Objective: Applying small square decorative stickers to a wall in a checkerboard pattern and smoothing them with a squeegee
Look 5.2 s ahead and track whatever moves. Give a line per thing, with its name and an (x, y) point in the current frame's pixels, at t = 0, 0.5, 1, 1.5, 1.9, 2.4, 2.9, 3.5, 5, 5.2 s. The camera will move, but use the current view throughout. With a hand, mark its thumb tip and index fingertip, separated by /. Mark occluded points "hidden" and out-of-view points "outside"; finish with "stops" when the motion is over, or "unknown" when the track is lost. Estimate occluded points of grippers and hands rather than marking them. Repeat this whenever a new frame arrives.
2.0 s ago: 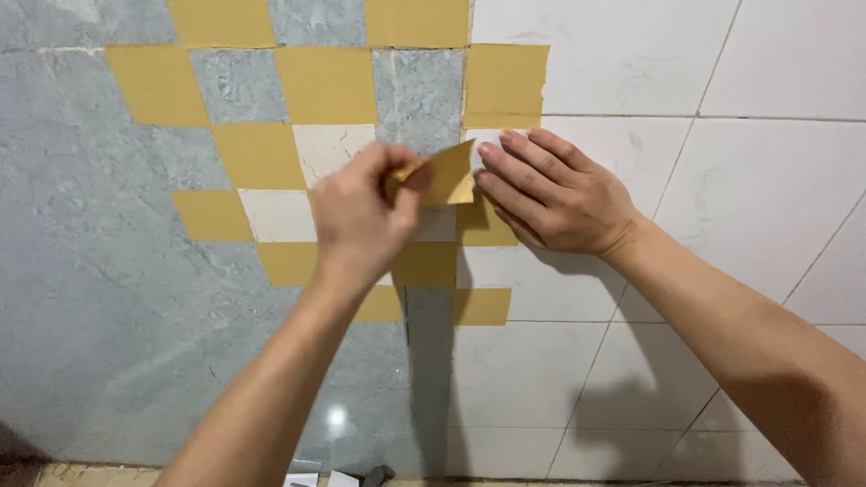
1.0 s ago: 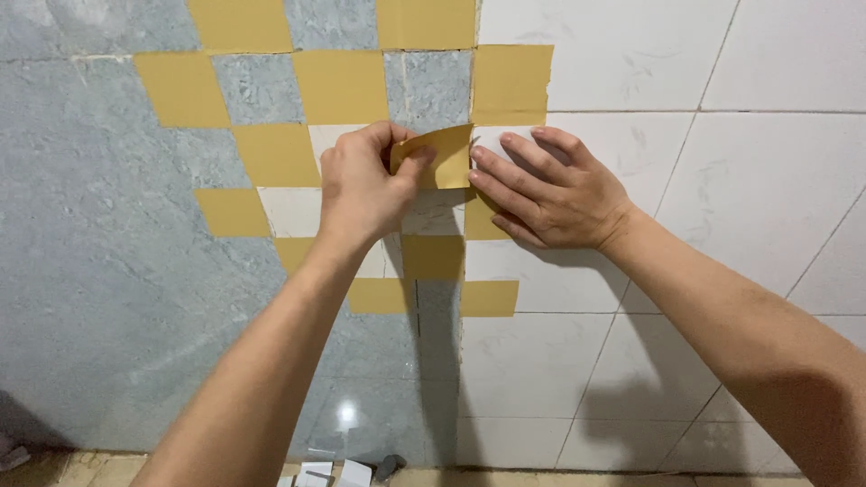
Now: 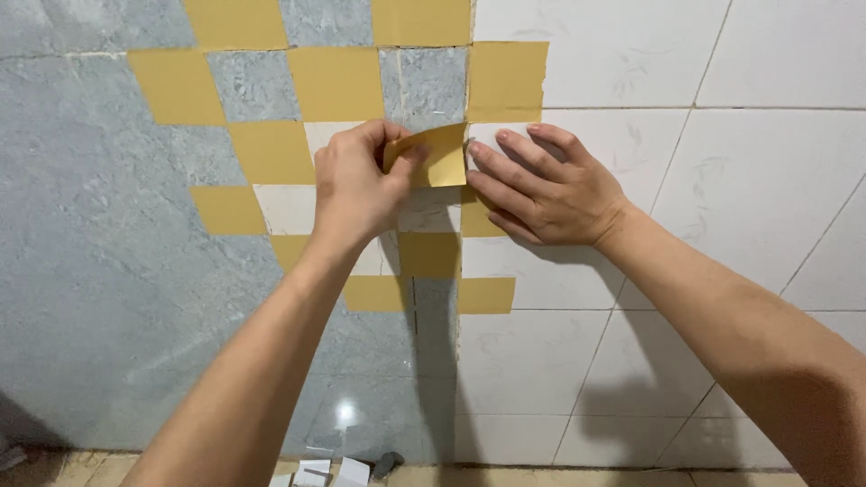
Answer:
left hand: (416, 152)/(419, 148) (418, 152)/(418, 148) (419, 152)/(415, 146) (429, 151)/(406, 152) (376, 179)/(343, 197) (374, 161)/(361, 131) (412, 152)/(398, 149) (411, 156)/(400, 151) (408, 143)/(396, 144) (408, 148)/(396, 144)
right hand: (488, 211)/(464, 171) (485, 210)/(465, 175) (485, 209)/(459, 180) (494, 214)/(463, 180) (486, 231)/(464, 181) (450, 227)/(429, 167) (492, 221)/(466, 176) (496, 223)/(480, 174) (488, 220)/(466, 177) (488, 220)/(465, 176)

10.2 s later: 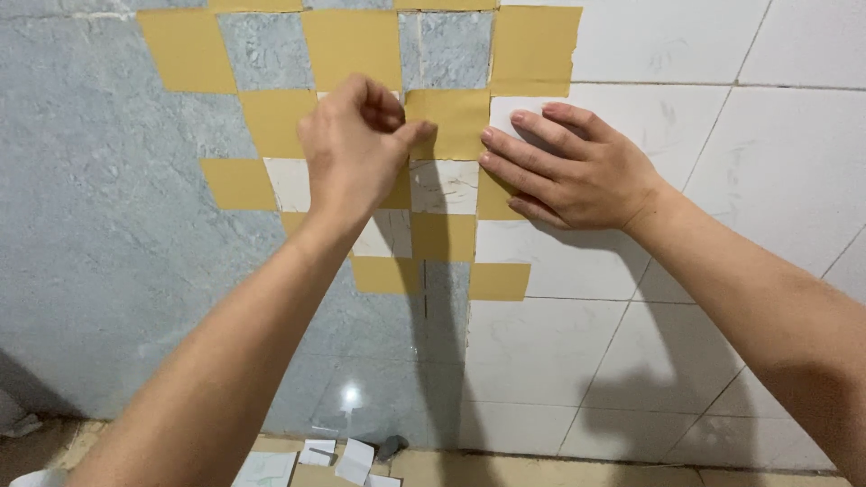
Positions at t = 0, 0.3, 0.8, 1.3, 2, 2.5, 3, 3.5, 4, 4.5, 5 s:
left hand: (431, 129)/(398, 123) (413, 138)/(395, 131) (407, 143)/(385, 122) (422, 144)/(394, 138) (428, 150)/(421, 126) (438, 128)/(437, 131) (435, 127)/(430, 132) stops

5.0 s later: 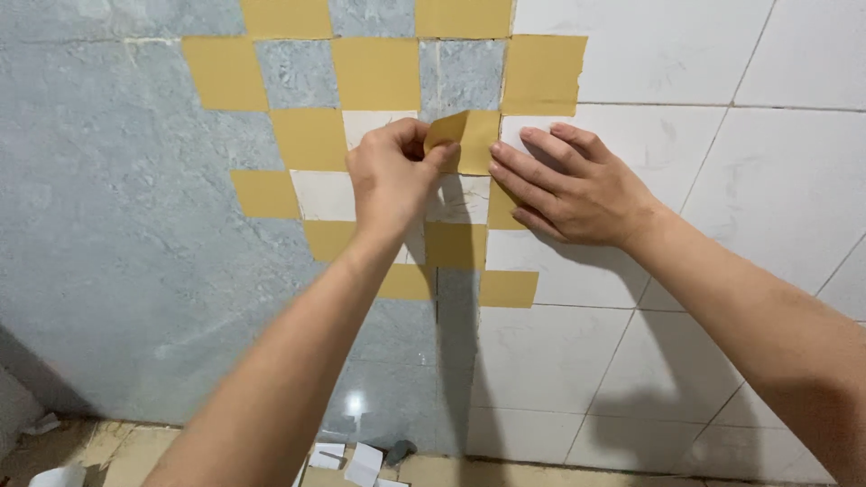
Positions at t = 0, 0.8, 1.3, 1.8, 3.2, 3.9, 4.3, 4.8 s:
left hand: (448, 147)/(444, 151) (446, 155)/(405, 134) (442, 154)/(399, 135) (443, 155)/(401, 135) (417, 159)/(394, 125) (438, 157)/(403, 136) (447, 152)/(403, 135) (444, 161)/(405, 131)
right hand: (509, 205)/(492, 166) (517, 214)/(495, 164) (514, 212)/(494, 166) (513, 211)/(491, 166) (515, 150)/(523, 139) (488, 155)/(495, 148) stops

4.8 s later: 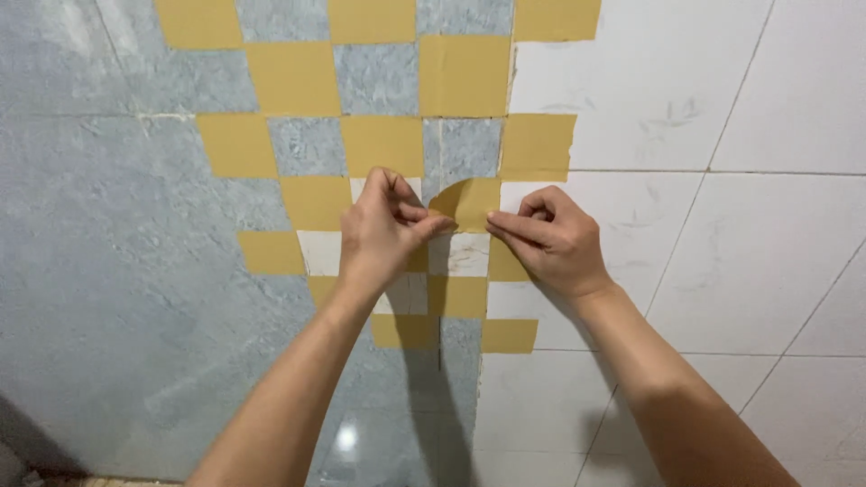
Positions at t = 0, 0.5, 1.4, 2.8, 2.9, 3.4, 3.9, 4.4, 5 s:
yellow square sticker: (464, 204) (463, 204) (456, 203) (476, 264) (476, 246) (457, 212) stops
left hand: (447, 225)/(410, 199) (449, 225)/(412, 200) (380, 358)/(362, 345) (440, 273)/(440, 262) (446, 258)/(437, 244) (435, 228)/(426, 212) (433, 227)/(427, 200) (433, 225)/(426, 196) (426, 227)/(422, 183)
right hand: (493, 220)/(492, 216) (493, 219)/(492, 218) (446, 274)/(454, 221) (476, 261)/(499, 231) (482, 257)/(501, 247) (465, 217)/(462, 192) (461, 212)/(457, 185) stops

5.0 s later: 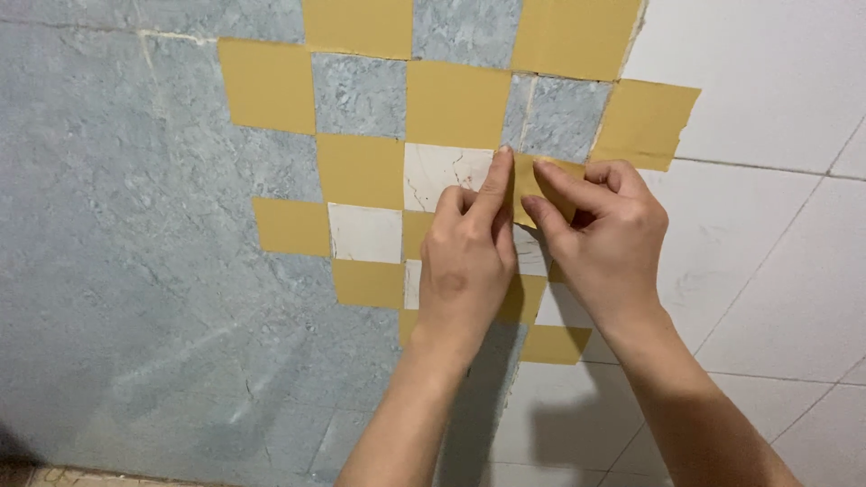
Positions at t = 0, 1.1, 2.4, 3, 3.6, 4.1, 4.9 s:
left hand: (498, 210)/(504, 155) (492, 285)/(501, 222) (395, 384)/(413, 346) (404, 404)/(420, 347) (524, 315)/(521, 213) (533, 282)/(557, 192) (141, 219)/(126, 120)
right hand: (539, 196)/(546, 161) (550, 267)/(549, 232) (464, 320)/(490, 234) (512, 285)/(545, 192) (538, 294)/(550, 227) (553, 314)/(558, 226) (619, 354)/(663, 240)

